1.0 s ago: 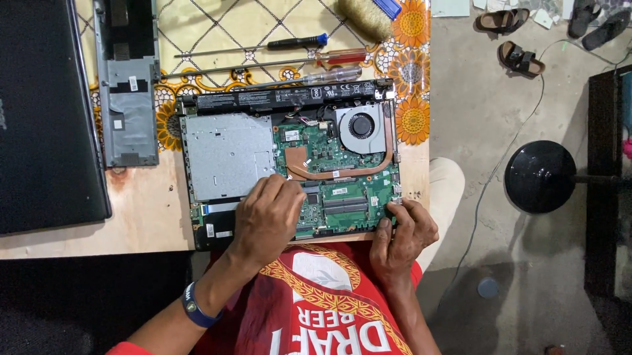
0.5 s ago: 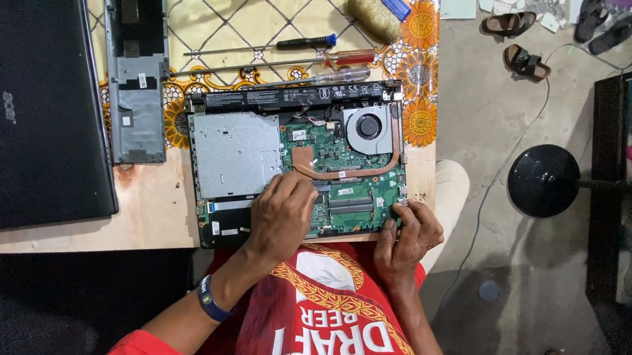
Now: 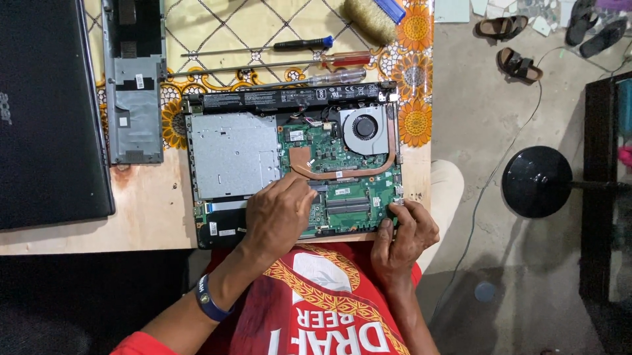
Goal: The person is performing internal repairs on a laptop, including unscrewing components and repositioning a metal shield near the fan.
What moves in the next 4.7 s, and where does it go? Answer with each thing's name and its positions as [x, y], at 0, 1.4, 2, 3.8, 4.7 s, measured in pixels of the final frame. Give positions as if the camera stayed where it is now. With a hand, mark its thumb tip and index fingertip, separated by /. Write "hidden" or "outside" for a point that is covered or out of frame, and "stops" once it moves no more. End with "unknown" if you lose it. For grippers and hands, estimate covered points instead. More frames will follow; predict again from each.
gray laptop bottom cover: hidden outside outside [128, 11] [401, 82]
left hand: [312, 192]/[307, 199] [164, 217]/[168, 210] [174, 210]/[172, 199] [136, 158]/[70, 28] [4, 242]/[101, 164]
right hand: [388, 220]/[390, 205] outside outside [240, 60]/outside [603, 140]/[569, 134]

